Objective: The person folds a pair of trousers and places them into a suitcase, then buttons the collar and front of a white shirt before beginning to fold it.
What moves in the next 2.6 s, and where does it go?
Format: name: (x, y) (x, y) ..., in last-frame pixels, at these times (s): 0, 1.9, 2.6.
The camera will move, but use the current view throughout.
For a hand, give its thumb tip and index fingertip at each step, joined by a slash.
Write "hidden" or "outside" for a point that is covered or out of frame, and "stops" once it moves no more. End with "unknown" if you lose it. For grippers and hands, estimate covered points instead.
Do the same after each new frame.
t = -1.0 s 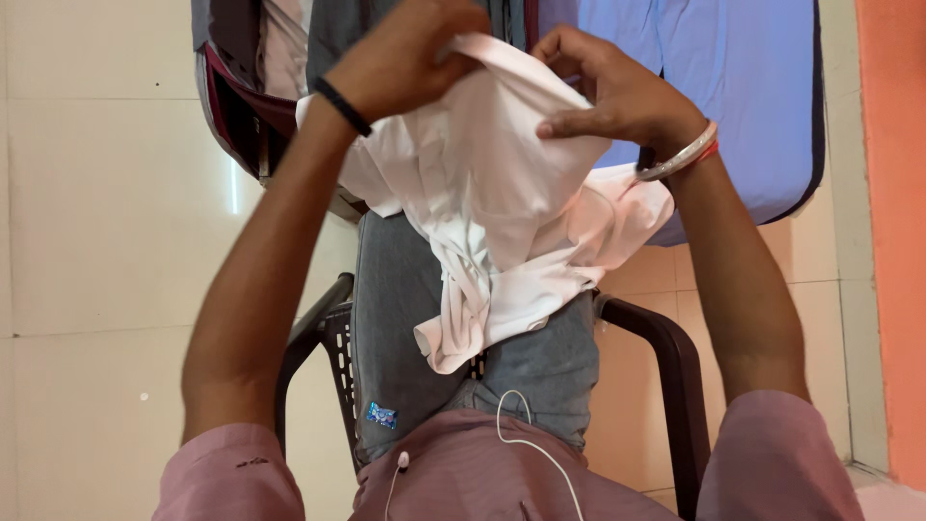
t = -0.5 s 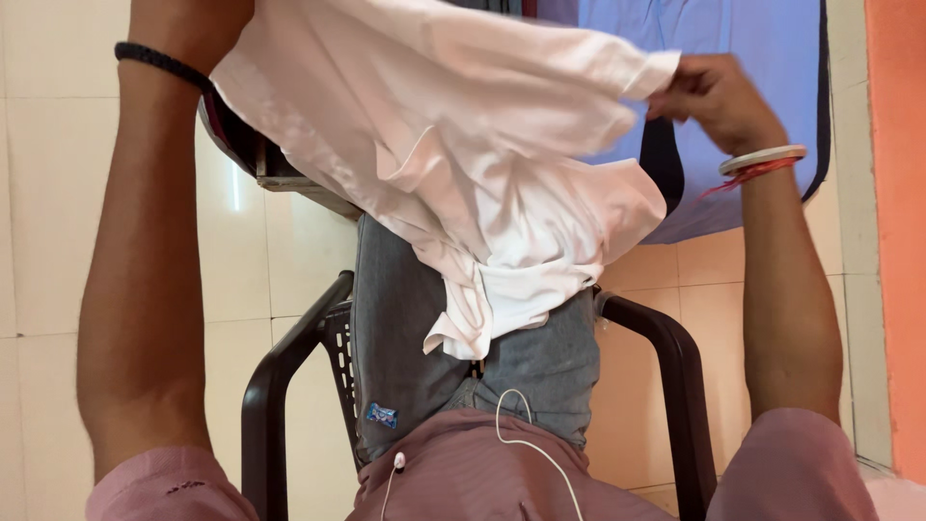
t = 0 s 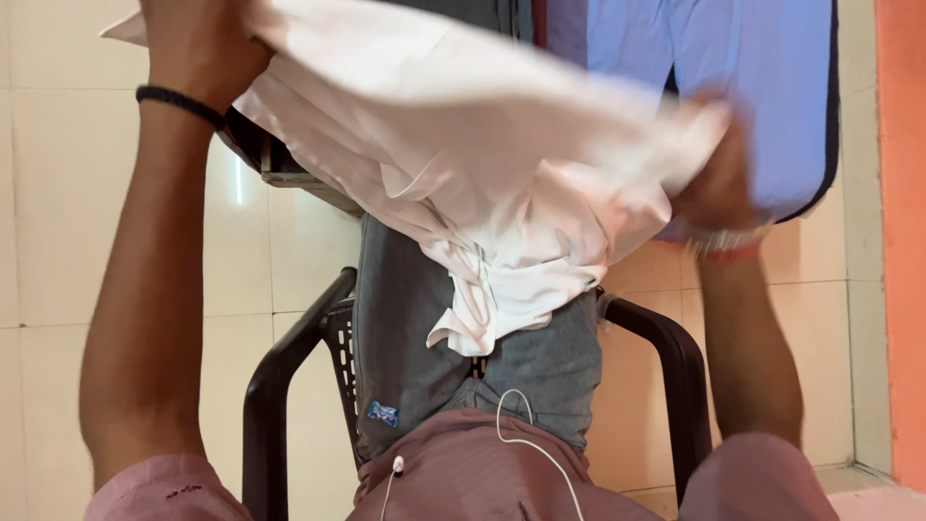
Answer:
white shirt: (470, 145) (362, 10) (388, 74)
left hand: (256, 30)/(248, 3) outside (326, 252)/(330, 234)
right hand: (637, 148)/(644, 117) (883, 30)/(900, 15) (659, 150)/(673, 130)

